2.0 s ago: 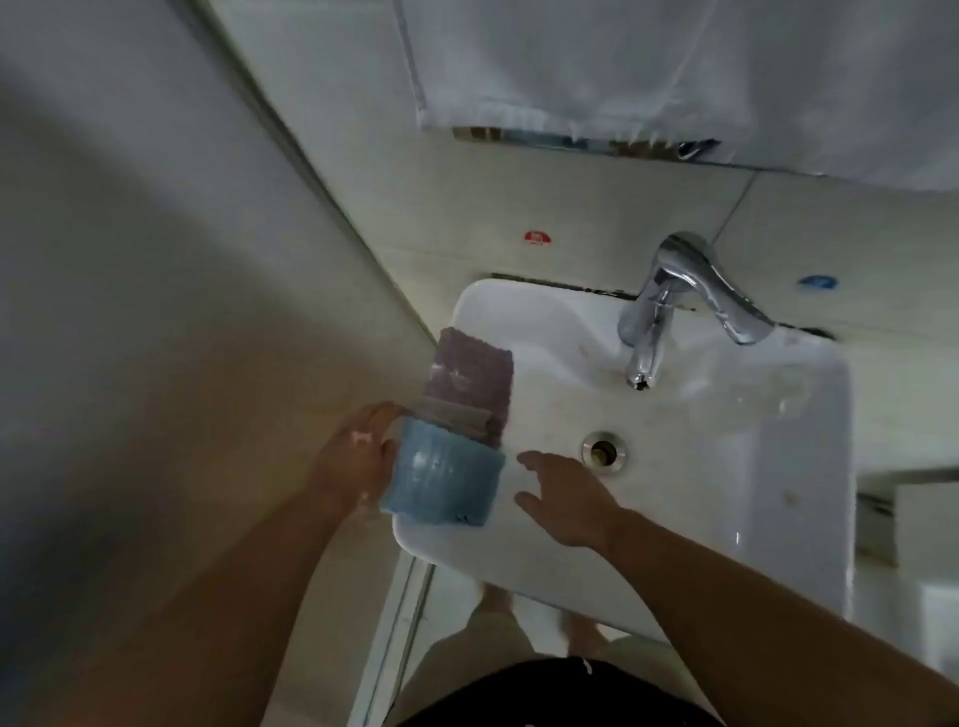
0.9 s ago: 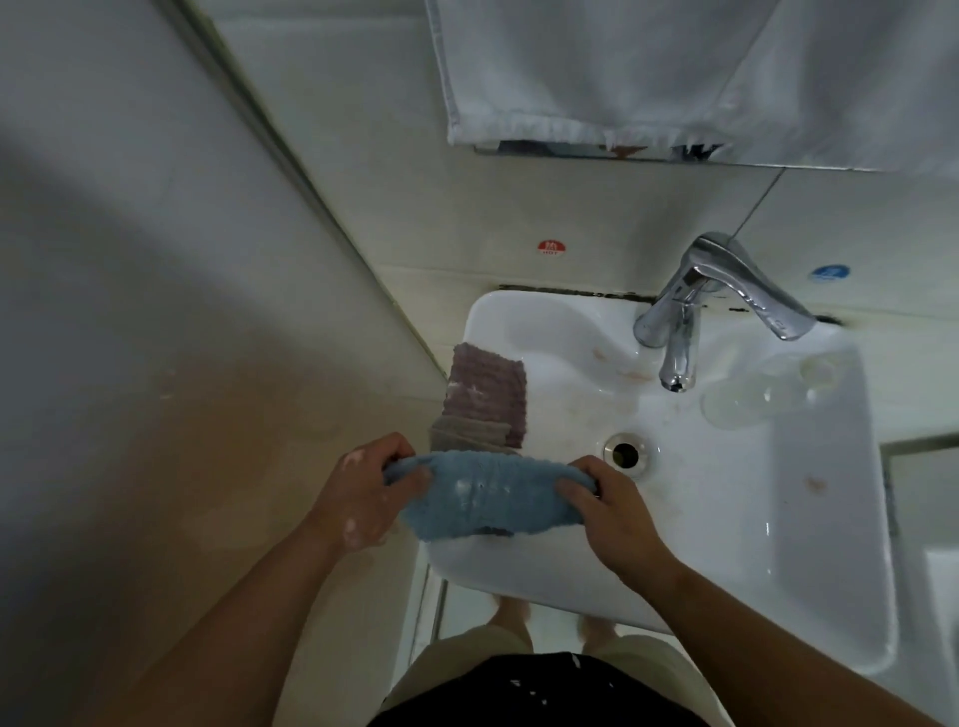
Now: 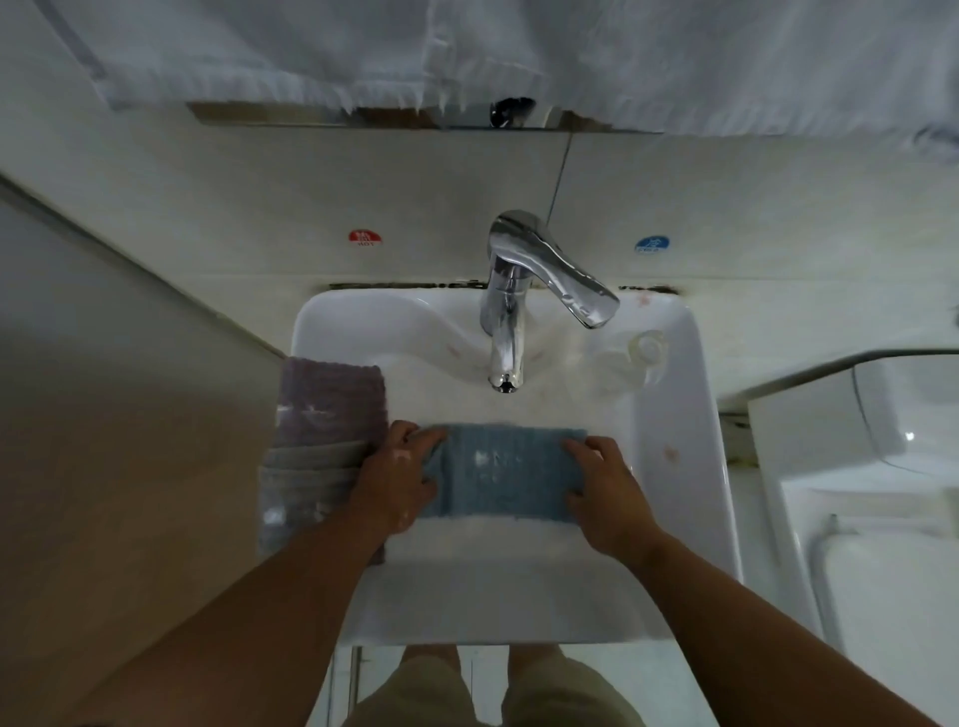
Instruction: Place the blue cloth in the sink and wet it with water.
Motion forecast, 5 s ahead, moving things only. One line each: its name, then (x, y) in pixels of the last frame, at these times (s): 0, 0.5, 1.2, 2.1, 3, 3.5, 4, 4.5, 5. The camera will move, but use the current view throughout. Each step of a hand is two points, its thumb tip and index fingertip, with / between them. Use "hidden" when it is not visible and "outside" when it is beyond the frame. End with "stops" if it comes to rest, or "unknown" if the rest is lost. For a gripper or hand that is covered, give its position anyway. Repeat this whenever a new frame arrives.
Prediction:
blue cloth: (502, 472) (501, 472) (489, 473) (534, 481) (514, 504) (516, 498) stops
left hand: (432, 483)/(441, 431) (433, 488)/(435, 433) (434, 495)/(431, 434) (468, 499)/(472, 439) (442, 520)/(447, 454) (444, 520)/(440, 455) stops
right hand: (571, 491)/(566, 442) (591, 339)/(584, 326) (541, 489)/(537, 442) (583, 502)/(596, 440) (560, 528)/(575, 461) (561, 419)/(630, 287) (568, 417)/(622, 311) (588, 412)/(651, 372) (578, 400)/(614, 363)

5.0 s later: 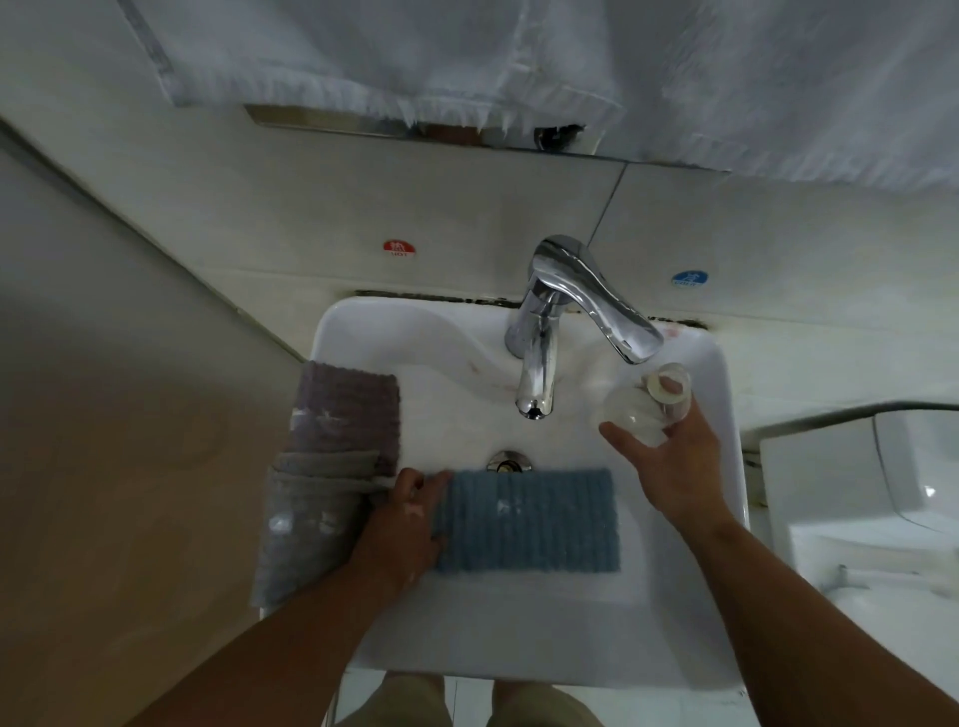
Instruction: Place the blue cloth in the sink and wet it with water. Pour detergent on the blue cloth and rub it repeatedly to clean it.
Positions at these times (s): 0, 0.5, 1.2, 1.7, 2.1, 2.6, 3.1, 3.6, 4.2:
blue cloth: (526, 520) (506, 498) (493, 496) (492, 495) (492, 494) (506, 499) (508, 500) (501, 499) (510, 507)
clear detergent bottle: (644, 408) (596, 520) (553, 528) (551, 529) (549, 530) (635, 444) (668, 386) (657, 388) (657, 388)
left hand: (442, 543)/(447, 474) (431, 505)/(431, 441) (430, 510)/(434, 450) (430, 513)/(435, 451) (430, 512)/(434, 451) (429, 510)/(433, 450) (432, 512)/(433, 454) (439, 491)/(437, 460) (463, 500)/(464, 500)
right hand: (599, 429)/(638, 395) (576, 570)/(586, 493) (561, 573)/(572, 508) (561, 575)/(574, 513) (557, 577)/(570, 513) (594, 474)/(637, 425) (611, 401)/(663, 374) (559, 502)/(564, 449) (552, 512)/(557, 512)

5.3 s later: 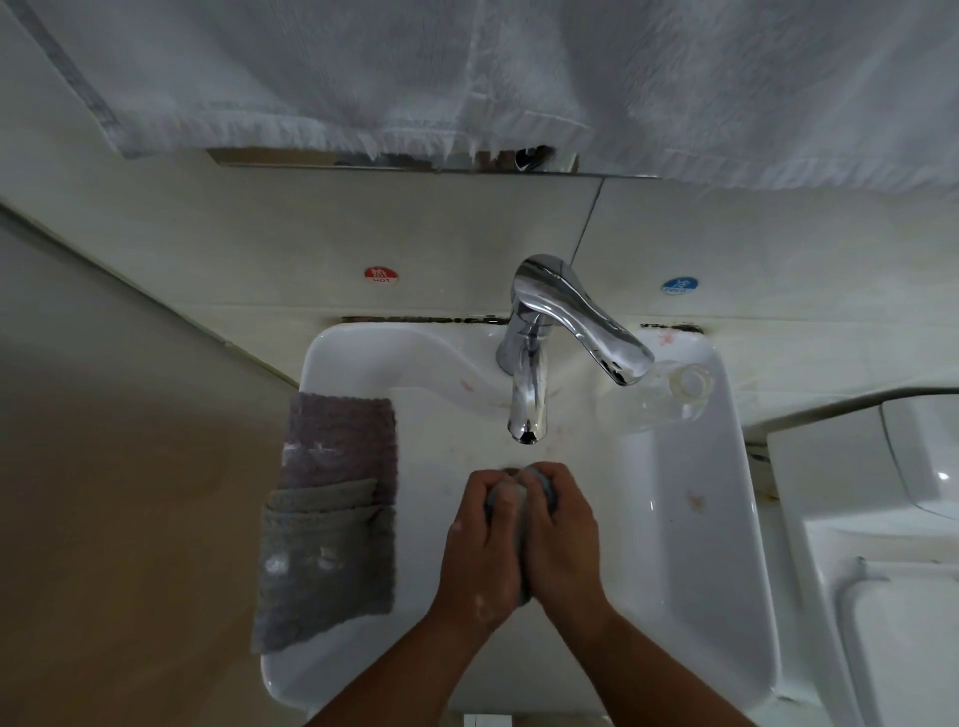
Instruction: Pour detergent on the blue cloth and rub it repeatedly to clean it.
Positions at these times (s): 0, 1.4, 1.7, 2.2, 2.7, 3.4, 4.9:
blue cloth: (523, 492) (529, 498) (540, 500) (519, 505) (545, 509) (537, 505) (527, 503)
left hand: (508, 482)/(520, 487) (519, 476)/(529, 484) (535, 493)/(547, 497) (494, 473)/(509, 486) (534, 501)/(549, 507) (533, 493)/(548, 507) (499, 476)/(515, 492)
right hand: (526, 477)/(517, 480) (529, 487)/(520, 493) (542, 473)/(532, 483) (504, 498)/(501, 506) (552, 463)/(541, 478) (546, 462)/(531, 481) (518, 473)/(519, 493)

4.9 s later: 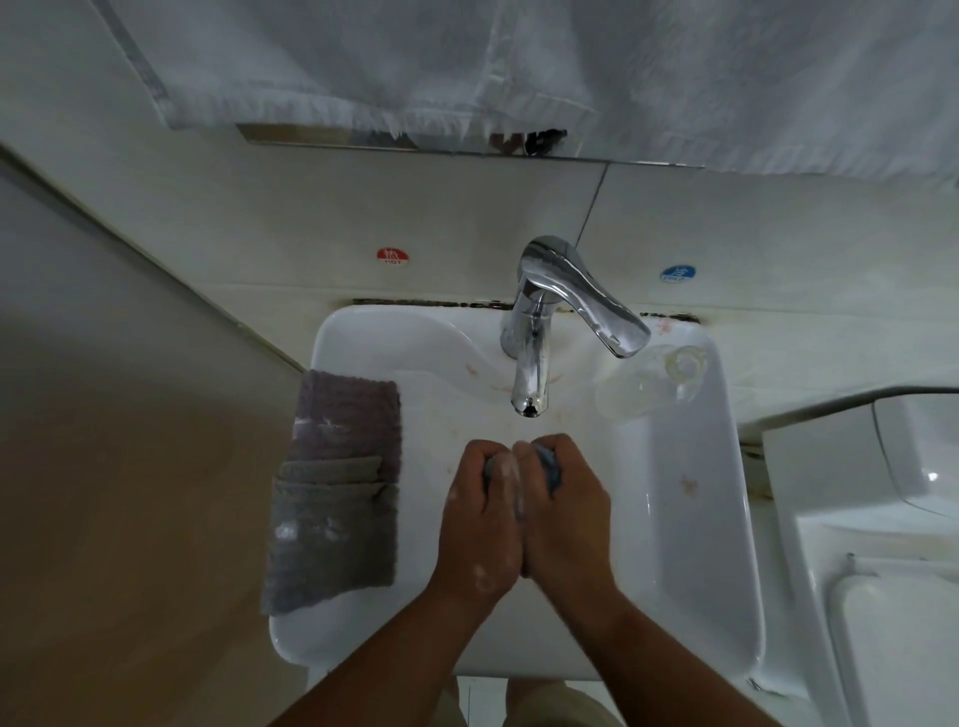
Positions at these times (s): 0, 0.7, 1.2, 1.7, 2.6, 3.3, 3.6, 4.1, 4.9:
blue cloth: (527, 475) (516, 469) (536, 484) (520, 478) (518, 473) (514, 467) (504, 463) (535, 478) (519, 473)
left hand: (501, 450)/(515, 465) (497, 444)/(501, 454) (520, 467)/(535, 482) (505, 460)/(512, 472) (493, 440)/(498, 450) (493, 437)/(500, 451) (498, 443)/(498, 451) (523, 460)/(535, 482) (503, 449)/(506, 458)
right hand: (519, 447)/(520, 465) (506, 458)/(505, 476) (544, 432)/(540, 457) (511, 453)/(509, 469) (509, 462)/(505, 483) (505, 449)/(500, 472) (503, 456)/(496, 479) (548, 415)/(541, 446) (507, 459)/(506, 491)

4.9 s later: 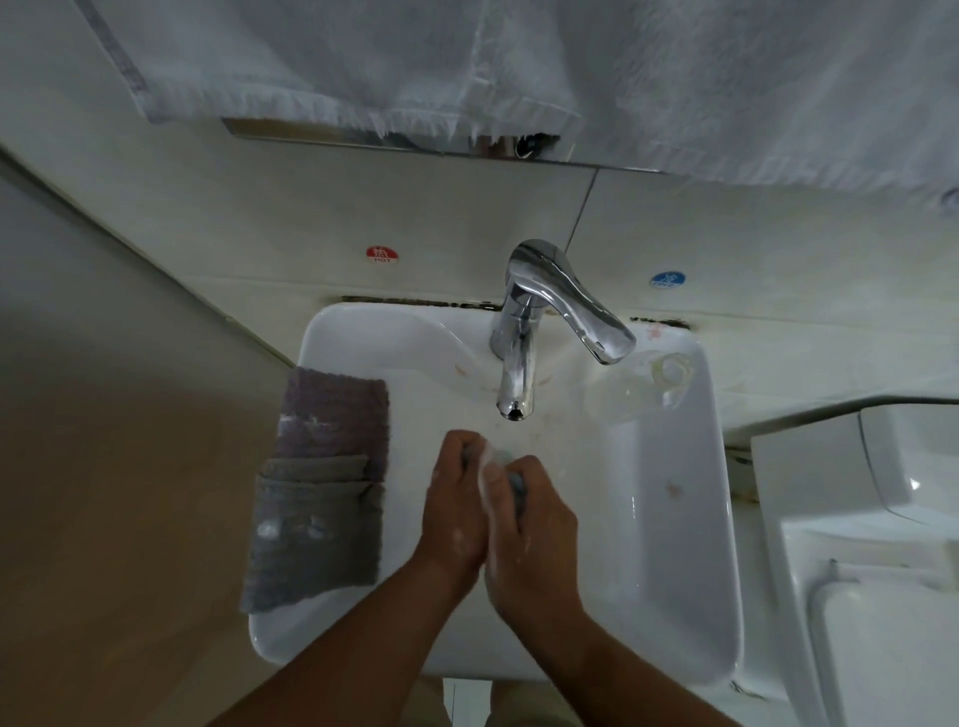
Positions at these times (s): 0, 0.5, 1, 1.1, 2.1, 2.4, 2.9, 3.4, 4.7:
blue cloth: (503, 477) (530, 492) (511, 478) (536, 489) (505, 487) (527, 481) (505, 462) (528, 481) (513, 483)
left hand: (489, 452)/(492, 461) (523, 469)/(529, 487) (499, 448)/(505, 463) (522, 471)/(531, 480) (452, 446)/(467, 459) (517, 453)/(529, 471) (502, 440)/(505, 450) (517, 456)/(527, 478) (503, 452)/(506, 470)
right hand: (491, 462)/(489, 495) (540, 419)/(539, 453) (509, 446)/(508, 478) (544, 413)/(546, 450) (554, 423)/(544, 462) (539, 418)/(530, 455) (500, 423)/(500, 456) (530, 417)/(537, 459) (517, 434)/(518, 468)

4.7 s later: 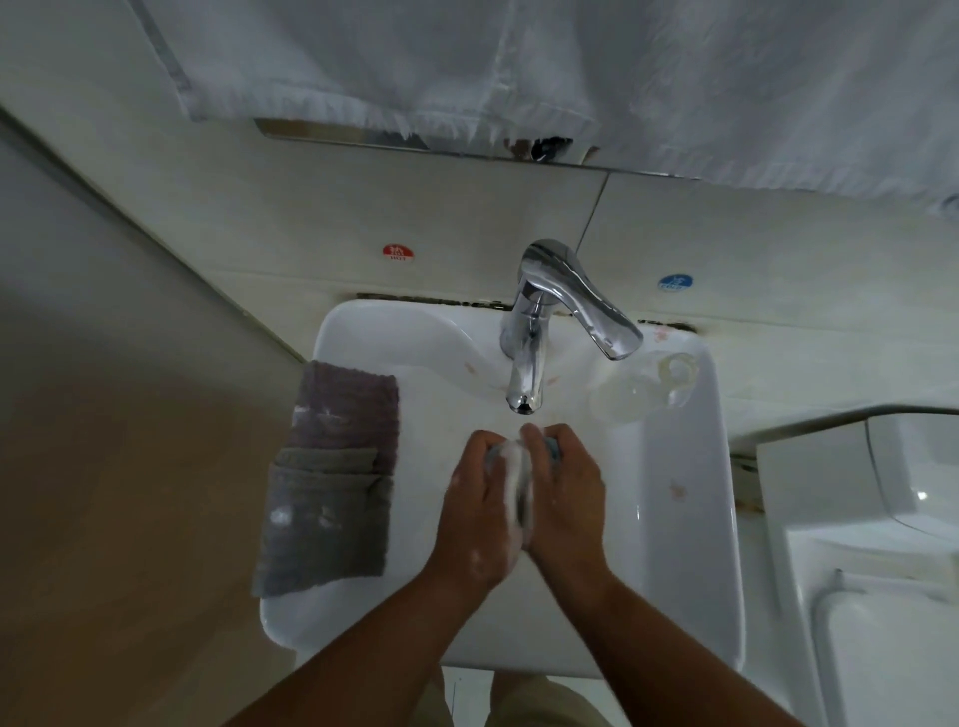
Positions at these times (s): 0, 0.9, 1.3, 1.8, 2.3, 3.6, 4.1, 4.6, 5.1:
blue cloth: (520, 475) (528, 481) (524, 474) (513, 468) (513, 469) (506, 460) (536, 465) (516, 455) (534, 476)
left hand: (512, 444)/(514, 463) (508, 468)/(522, 480) (510, 444)/(518, 461) (505, 424)/(519, 443) (501, 424)/(509, 443) (491, 417)/(501, 435) (530, 458)/(535, 474) (499, 424)/(505, 440) (531, 452)/(532, 474)
right hand: (525, 428)/(526, 461) (538, 411)/(546, 456) (530, 416)/(534, 459) (520, 422)/(521, 463) (515, 428)/(514, 462) (514, 442)/(508, 479) (542, 409)/(548, 444) (495, 443)/(497, 468) (541, 427)/(542, 463)

